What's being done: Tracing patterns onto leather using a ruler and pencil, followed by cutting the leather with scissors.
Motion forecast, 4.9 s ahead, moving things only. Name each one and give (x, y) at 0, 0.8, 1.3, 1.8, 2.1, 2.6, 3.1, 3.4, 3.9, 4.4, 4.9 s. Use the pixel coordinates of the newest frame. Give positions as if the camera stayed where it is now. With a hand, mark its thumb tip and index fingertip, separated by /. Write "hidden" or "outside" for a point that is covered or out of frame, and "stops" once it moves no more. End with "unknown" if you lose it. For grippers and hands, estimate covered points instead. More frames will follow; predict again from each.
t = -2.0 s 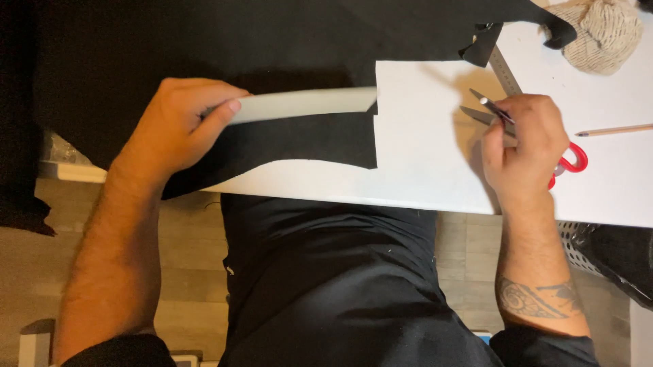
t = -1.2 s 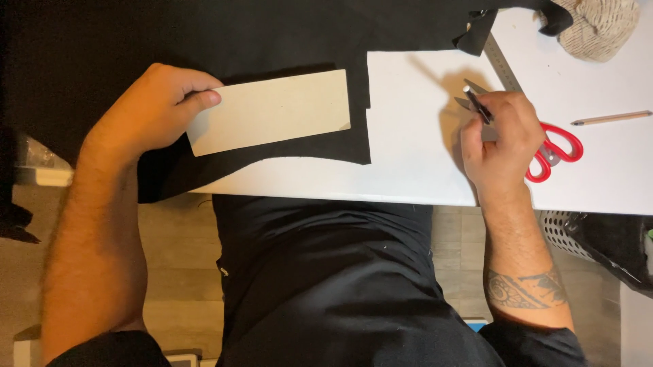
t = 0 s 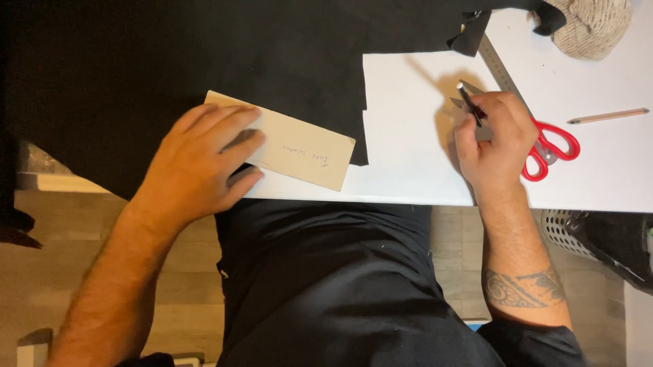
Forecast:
rectangular cardboard template: (276, 141) (275, 125) (205, 61) (279, 123) (283, 128) (273, 131) (278, 131) stops
left hand: (262, 173)/(259, 140) (304, 154)/(297, 103) (162, 50)/(126, 27) (250, 199)/(243, 158) (269, 168)/(268, 84) (253, 170)/(258, 117) (258, 167)/(266, 102) (236, 134)/(255, 99) (234, 166)/(242, 120) (235, 166)/(240, 123) (238, 157)/(248, 107)

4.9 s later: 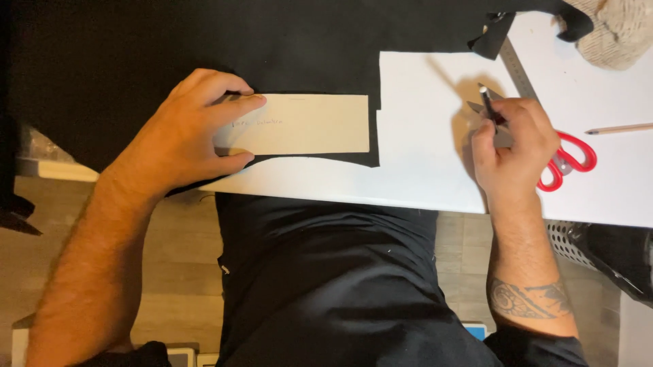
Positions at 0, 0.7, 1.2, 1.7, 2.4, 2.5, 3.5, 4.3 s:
rectangular cardboard template: (291, 124) outside outside stops
rectangular cardboard template with black scribble: hidden hidden outside outside (284, 129) (284, 129) (244, 101) (284, 124)
black pencil with white end: (489, 108) (587, 32) (545, 48) (561, 51) (474, 60) (467, 63) (450, 70) (455, 71)
left hand: (248, 152)/(262, 101) (490, 2)/outside outside unknown
right hand: (493, 120)/(493, 105) (593, 30)/(583, 31) (560, 45)/(554, 39) (565, 43)/(554, 44) (482, 65)/(481, 57) (475, 69)/(474, 60) (458, 77)/(455, 74) (462, 76)/(459, 72)

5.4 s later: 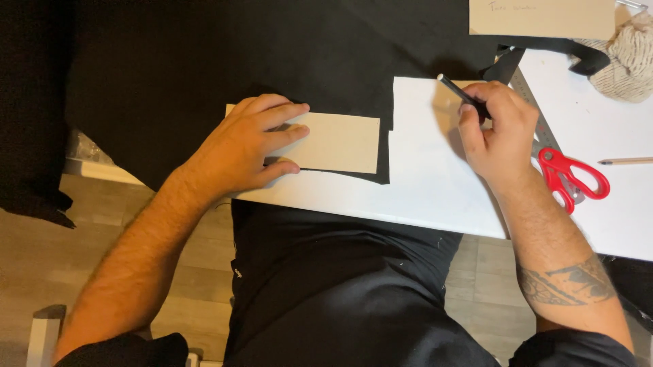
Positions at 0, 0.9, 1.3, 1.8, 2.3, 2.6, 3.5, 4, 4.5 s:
black pencil with white end: (463, 95) (381, 160) (388, 155) (385, 155) (426, 125) (416, 127) (402, 128) (407, 118) (403, 125)
left hand: (297, 171)/(305, 131) (218, 144)/(234, 112) (231, 147)/(241, 116) (269, 148)/(284, 144) (355, 156)/(359, 158) (363, 164)/(373, 165) (374, 169)/(373, 160) stops
right hand: (471, 105)/(465, 99) (398, 159)/(383, 147) (401, 155)/(385, 144) (399, 155)/(384, 145) (413, 127)/(417, 122) (398, 138)/(404, 137) (387, 133)/(394, 138) (390, 126)/(397, 129) (387, 133)/(393, 136)

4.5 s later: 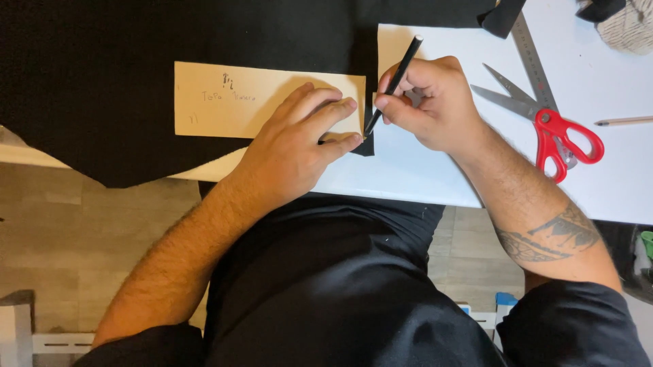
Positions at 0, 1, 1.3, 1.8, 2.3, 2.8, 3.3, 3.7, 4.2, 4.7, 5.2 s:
black pencil with white end: (392, 88) (392, 43) (376, 71) (376, 61) (383, 42) (385, 32) (405, 33) (404, 43) (402, 41) (414, 51) (417, 47)
left hand: (355, 141)/(356, 134) (339, 146)/(357, 139) (340, 172)/(357, 145) (340, 183)/(357, 146) stops
right hand: (373, 98)/(380, 102) (375, 57)/(402, 73) (363, 80)/(393, 90) (363, 69)/(397, 77) (368, 51)/(399, 65) (371, 38)/(398, 54) (396, 30)/(405, 46) (385, 45)/(394, 55) (383, 42)/(401, 58) (395, 48)/(402, 57) (396, 45)/(403, 52)

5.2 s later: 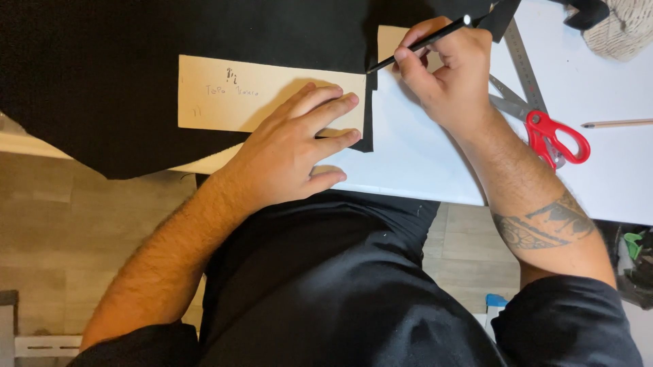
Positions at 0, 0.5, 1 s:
black pencil with white end: (418, 45) (408, 63) (356, 61)
left hand: (346, 179)/(356, 136) (343, 175)/(356, 136) (323, 124)/(339, 121)
right hand: (398, 43)/(405, 49) (385, 59)/(388, 65) (337, 63)/(342, 67)

